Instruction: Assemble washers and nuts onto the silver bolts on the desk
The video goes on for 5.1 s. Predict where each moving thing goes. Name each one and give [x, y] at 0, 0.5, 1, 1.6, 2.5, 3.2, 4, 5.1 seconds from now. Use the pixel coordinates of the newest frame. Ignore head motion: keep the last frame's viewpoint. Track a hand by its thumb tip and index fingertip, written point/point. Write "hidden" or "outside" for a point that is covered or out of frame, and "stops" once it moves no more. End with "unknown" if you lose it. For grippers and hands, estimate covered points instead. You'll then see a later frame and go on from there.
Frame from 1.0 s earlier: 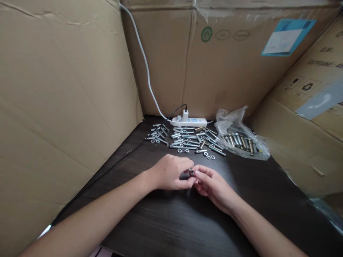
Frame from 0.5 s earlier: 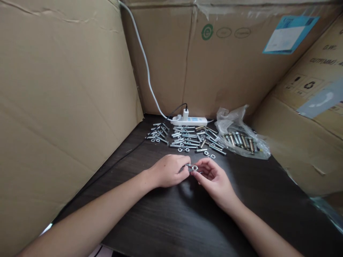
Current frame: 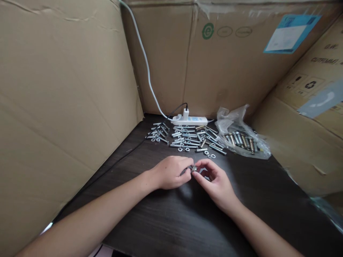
silver sleeved bolt with washers: [188, 169] [190, 168] [190, 170] [190, 172] [191, 174] [191, 173] [196, 165] [199, 170]
silver hex nut: [195, 168] [196, 169] [196, 170] [196, 171] [196, 174] [197, 173] [199, 158] [196, 163]
left hand: [190, 171]/[190, 174] [192, 173]/[196, 166] [192, 175]/[194, 173] [192, 177]/[195, 171] [189, 177]/[198, 169] [189, 176]/[198, 167] [200, 164]/[200, 162] [195, 166]/[198, 163]
right hand: [194, 173]/[195, 168] [195, 172]/[198, 174] [194, 173]/[200, 182] [196, 172]/[200, 181] [197, 171]/[201, 191] [199, 169]/[204, 190] [190, 174]/[189, 175] [201, 163]/[197, 178]

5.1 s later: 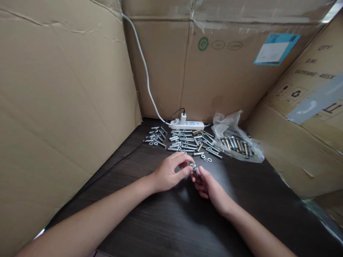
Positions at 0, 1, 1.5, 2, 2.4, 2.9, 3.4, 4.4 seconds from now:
left hand: [192, 169]/[195, 167] [193, 172]/[193, 167] [191, 172]/[193, 170] [191, 169]/[189, 174] [191, 171]/[187, 174] [191, 171]/[188, 174] [190, 172]/[190, 173] [192, 170]/[187, 174]
right hand: [198, 166]/[194, 182] [196, 171]/[193, 174] [195, 169]/[193, 174] [194, 171]/[193, 176] stops

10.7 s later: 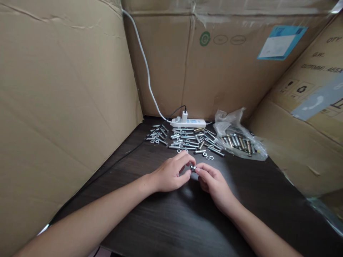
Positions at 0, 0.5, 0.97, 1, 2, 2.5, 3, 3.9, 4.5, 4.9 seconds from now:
right hand: [194, 168]/[194, 174] [195, 168]/[195, 174] [195, 168]/[197, 175] [195, 168]/[197, 175] [196, 168]/[197, 175] [195, 168]/[197, 176] [195, 168]/[196, 176] [196, 170]/[199, 178] stops

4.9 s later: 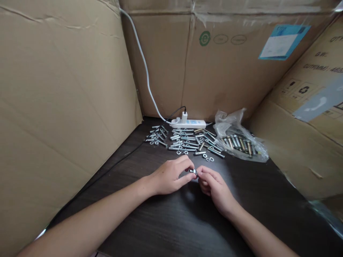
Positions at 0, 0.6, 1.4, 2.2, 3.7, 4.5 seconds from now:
silver sleeved bolt with washers: [197, 173] [198, 170] [249, 141] hidden hidden hidden
silver hex nut: [195, 171] [191, 166] [248, 136] hidden hidden hidden
left hand: [195, 176]/[194, 174] [188, 169]/[191, 167] [174, 153]/[178, 153] [140, 141]/[149, 137] [152, 144]/[159, 141] [150, 145]/[157, 143]
right hand: [197, 172]/[199, 181] [198, 172]/[193, 170] [247, 144]/[249, 146] [233, 143]/[234, 145] stops

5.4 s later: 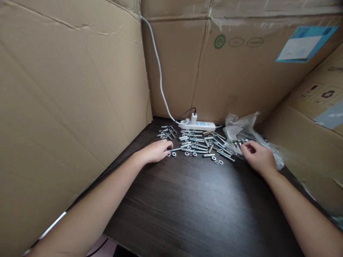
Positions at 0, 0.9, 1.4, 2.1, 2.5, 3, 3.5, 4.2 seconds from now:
silver bolt: [176, 149] [193, 171] [199, 171] [204, 162] [203, 171] [203, 170] [207, 170] [204, 169]
silver bolt sleeve: hidden [184, 168] [184, 169] [193, 159] [197, 166] [198, 169] [201, 167] [200, 167]
silver flat washer: [169, 155] [183, 173] [186, 175] [186, 175] hidden hidden hidden hidden
silver hex nut: [174, 154] [190, 178] stops
left hand: [170, 152]/[173, 152] [187, 170]/[189, 170] [182, 170]/[183, 169] [193, 162]/[195, 159] [199, 173]/[201, 170] [198, 173]/[203, 171] [198, 168]/[202, 169] [198, 169]/[202, 169]
right hand: [242, 148]/[244, 150] [196, 175]/[194, 172] [208, 174]/[207, 174] [212, 169]/[209, 168] [203, 177]/[201, 169] [203, 174]/[197, 169] [206, 173]/[202, 173] [205, 174]/[200, 174]

